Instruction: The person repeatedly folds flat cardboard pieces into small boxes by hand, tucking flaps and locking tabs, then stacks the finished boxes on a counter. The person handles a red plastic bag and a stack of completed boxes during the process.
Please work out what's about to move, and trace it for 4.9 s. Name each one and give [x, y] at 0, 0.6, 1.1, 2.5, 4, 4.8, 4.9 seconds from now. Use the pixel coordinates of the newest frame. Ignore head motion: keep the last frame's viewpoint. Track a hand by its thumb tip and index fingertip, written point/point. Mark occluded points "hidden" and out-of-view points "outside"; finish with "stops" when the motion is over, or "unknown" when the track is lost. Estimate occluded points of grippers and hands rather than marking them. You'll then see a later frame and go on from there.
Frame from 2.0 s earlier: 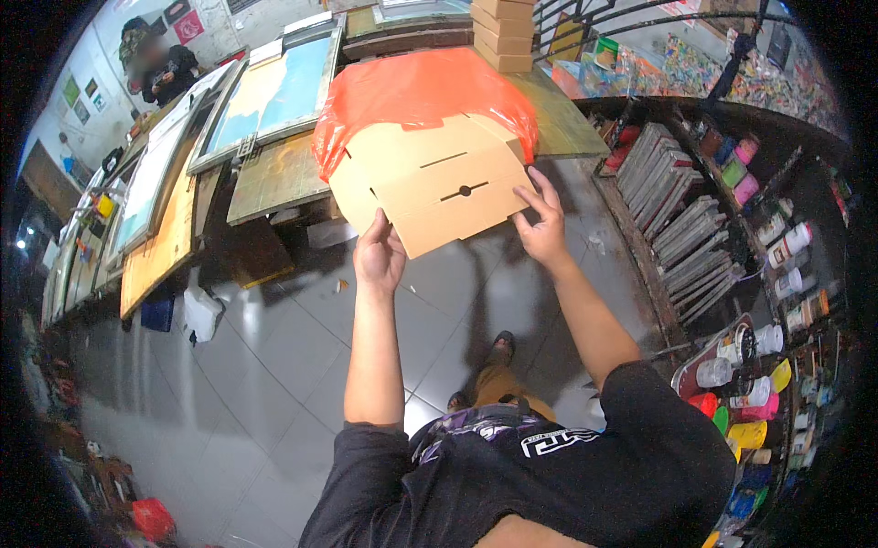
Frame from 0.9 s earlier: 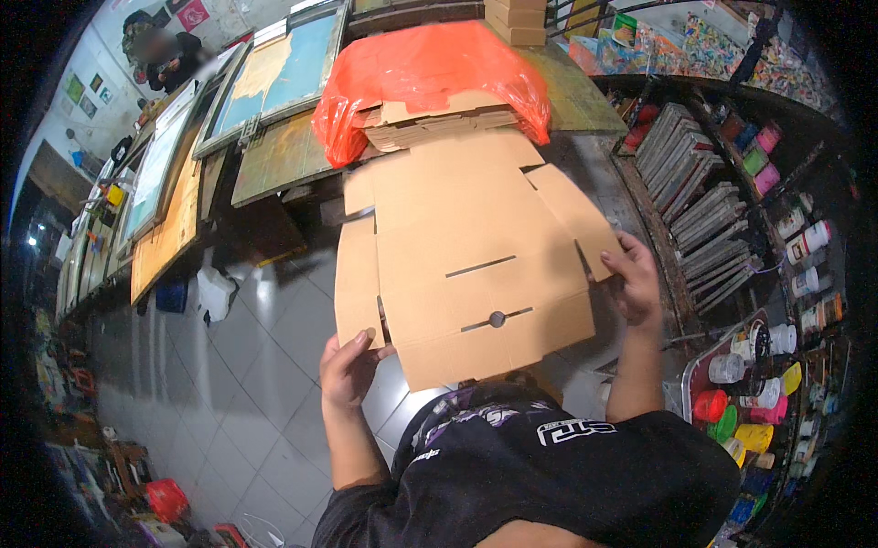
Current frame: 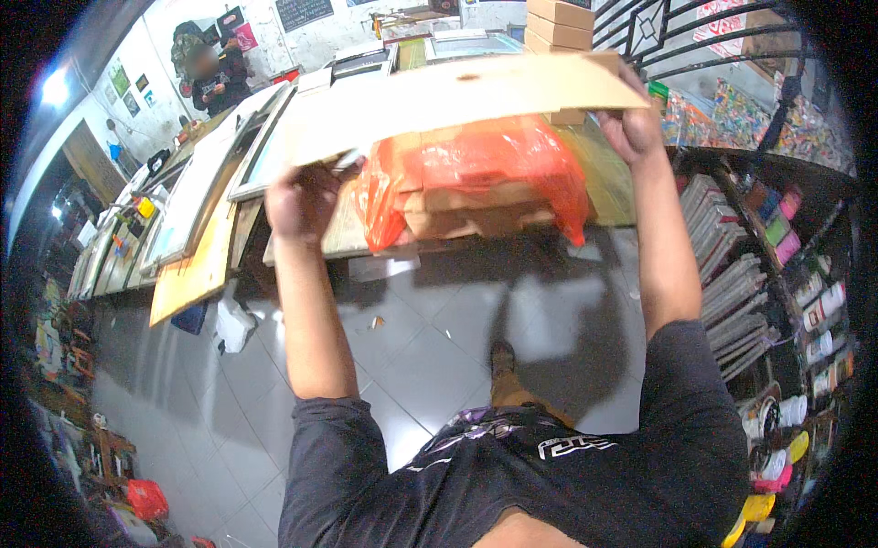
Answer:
brown cardboard folding box: [460, 99] [479, 151] [477, 163] [476, 152] [486, 147] [477, 128] [475, 127]
left hand: [286, 156]/[317, 125] [407, 219]/[386, 198] [408, 210]/[393, 191] [430, 186]/[434, 173] [444, 176]/[447, 175] [440, 157]/[428, 142] [436, 158]/[424, 144]
right hand: [604, 81]/[591, 52] [558, 177]/[554, 140] [549, 226]/[530, 194] [541, 222]/[531, 198] [549, 172]/[541, 155] [538, 132]/[539, 117] [541, 130]/[543, 118]

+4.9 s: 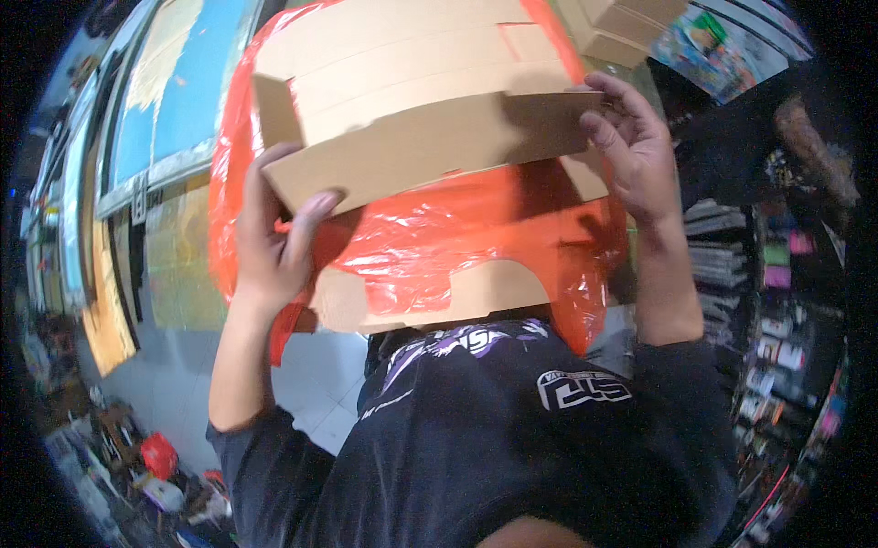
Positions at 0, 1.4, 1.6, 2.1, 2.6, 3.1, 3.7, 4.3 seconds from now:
brown cardboard folding box: [425, 96] [425, 158] [423, 164] [396, 169] [391, 183] [378, 154] [386, 173] [398, 193]
left hand: [325, 197]/[298, 151] [255, 260]/[235, 209] [256, 284]/[240, 233] [300, 306]/[282, 275] [290, 283]/[283, 263] [292, 257]/[240, 177] [290, 318]/[241, 224] [268, 341]/[206, 263]
right hand: [582, 121]/[589, 80] [574, 263]/[576, 240] [584, 221]/[582, 203] [545, 230]/[543, 206] [553, 238]/[554, 220] [540, 214]/[631, 137] [666, 236]/[591, 186] [609, 278]/[561, 211]

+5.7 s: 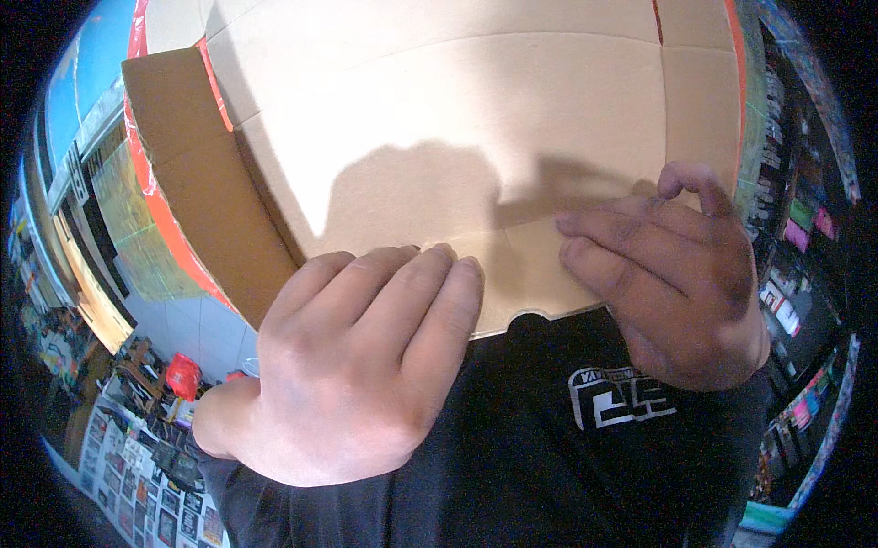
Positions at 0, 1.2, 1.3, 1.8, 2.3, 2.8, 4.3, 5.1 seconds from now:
brown cardboard folding box: [446, 144] [444, 80] [445, 78] [458, 88] [459, 84] [458, 74] outside [553, 125]
left hand: [432, 337]/[464, 265] [232, 156]/[223, 79] [232, 154]/[231, 81] [229, 163]/[248, 96] [244, 145]/[254, 90] [271, 128]/[232, 90] unknown
right hand: [611, 283]/[586, 259] [686, 110]/[691, 50] [683, 108]/[679, 48] [680, 100]/[661, 55] stops

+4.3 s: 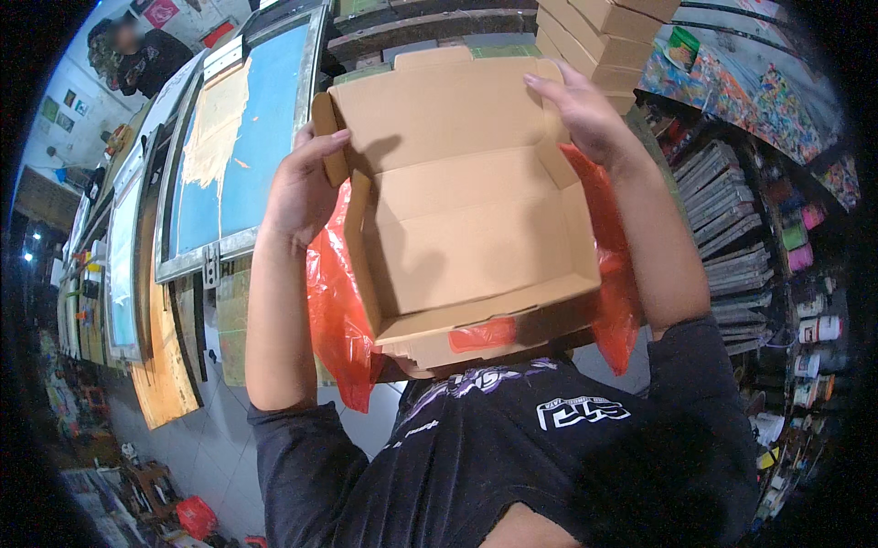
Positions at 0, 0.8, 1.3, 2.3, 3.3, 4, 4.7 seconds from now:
brown cardboard folding box: [460, 205] [465, 241] [461, 232] [472, 271] [469, 286] [475, 277] [470, 265]
left hand: [333, 133]/[343, 114] [319, 197]/[336, 164] [324, 174]/[337, 163] [381, 296]/[360, 266] [399, 283]/[408, 279] [423, 193]/[412, 185] [289, 206]/[353, 177]
right hand: [526, 79]/[530, 66] [557, 155]/[580, 103] [598, 114]/[567, 92] [583, 189]/[574, 171] [566, 268]/[550, 257] stops

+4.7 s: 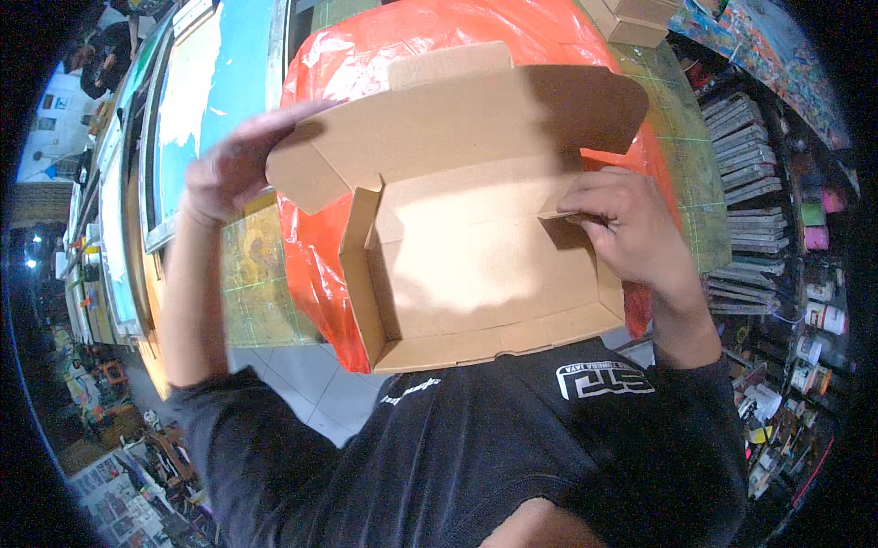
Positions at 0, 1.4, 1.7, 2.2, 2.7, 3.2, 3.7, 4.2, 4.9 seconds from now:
brown cardboard folding box: [473, 212] [475, 220] [480, 232] [483, 230] [514, 266] [492, 223] [473, 207] [469, 201] [456, 183]
left hand: [240, 164]/[326, 112] [278, 301]/[301, 215] [237, 318]/[268, 233] [308, 276]/[330, 220] [261, 311]/[331, 253] [342, 226]/[332, 177] [419, 260]/[337, 189] [441, 275]/[357, 182] [438, 245]/[364, 192]
right hand: [588, 216]/[571, 204] [616, 203]/[633, 156] [663, 232]/[657, 185] [657, 225]/[664, 182] [685, 262]/[621, 174] [622, 191]/[603, 141] [583, 195]/[584, 152] [542, 258]/[548, 169] [530, 226]/[537, 161]

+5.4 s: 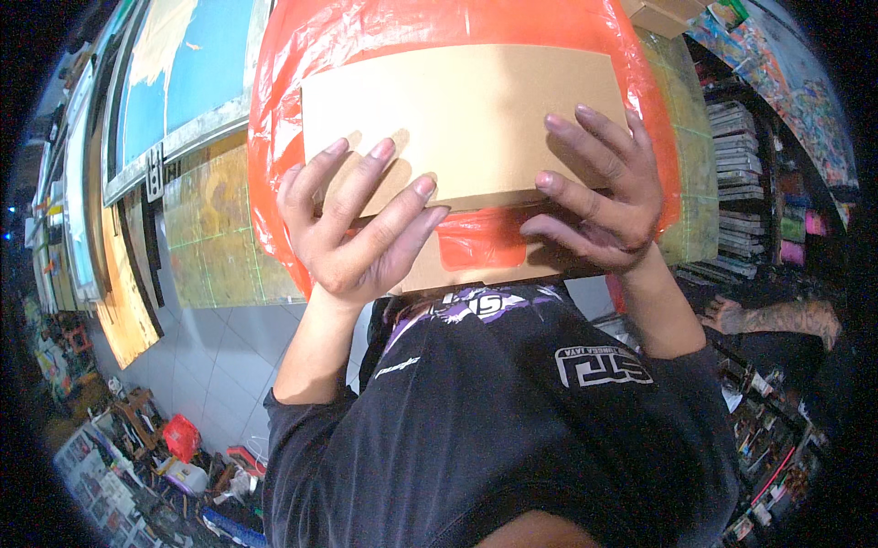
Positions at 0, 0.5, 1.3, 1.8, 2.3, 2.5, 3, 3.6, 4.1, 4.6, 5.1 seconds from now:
brown cardboard folding box: [464, 126] [462, 122] [428, 136] outside [735, 123] [704, 103] [697, 70] stops
left hand: [436, 216]/[423, 183] [432, 207]/[427, 185] [381, 227]/[282, 148] [341, 205]/[269, 158] [367, 196]/[309, 152] [366, 195]/[311, 150] [375, 195]/[314, 152] [380, 195]/[315, 151] unknown
right hand: [540, 210]/[538, 175] [546, 203]/[534, 173] [589, 192]/[563, 74] [615, 129]/[616, 7] [690, 195]/[737, 188] [667, 172]/[714, 162] [700, 83]/[767, 94] outside/[725, 7] outside/[752, 17] unknown

